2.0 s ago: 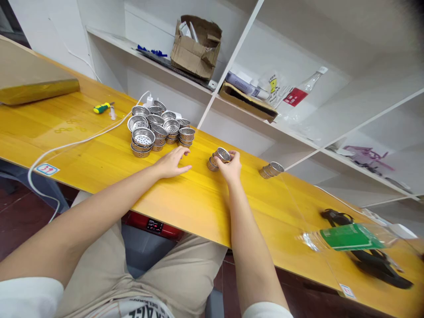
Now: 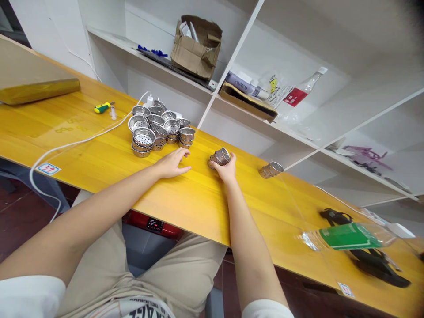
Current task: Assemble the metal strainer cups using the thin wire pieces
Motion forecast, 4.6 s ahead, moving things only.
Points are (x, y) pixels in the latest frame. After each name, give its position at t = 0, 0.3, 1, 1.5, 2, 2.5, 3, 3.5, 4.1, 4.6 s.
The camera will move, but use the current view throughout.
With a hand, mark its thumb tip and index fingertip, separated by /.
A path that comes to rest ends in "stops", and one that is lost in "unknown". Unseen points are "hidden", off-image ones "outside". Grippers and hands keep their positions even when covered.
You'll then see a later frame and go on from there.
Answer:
stack of metal strainer cups: (220, 158) (220, 159) (219, 157) (218, 156) (218, 157) (228, 158) (261, 168) stops
left hand: (190, 168)/(189, 157) (190, 168)/(189, 157) (190, 168)/(190, 157) (190, 169)/(190, 158) (190, 169)/(189, 158) (189, 169)/(189, 158) (190, 169)/(189, 159) (190, 169)/(190, 159) (186, 167)/(181, 169) (182, 163)/(176, 167)
right hand: (211, 162)/(230, 152) (215, 158)/(232, 153) (213, 156)/(227, 148) (210, 159)/(229, 146) (209, 160)/(230, 151) (219, 161)/(237, 154) (250, 170)/(264, 170) unknown

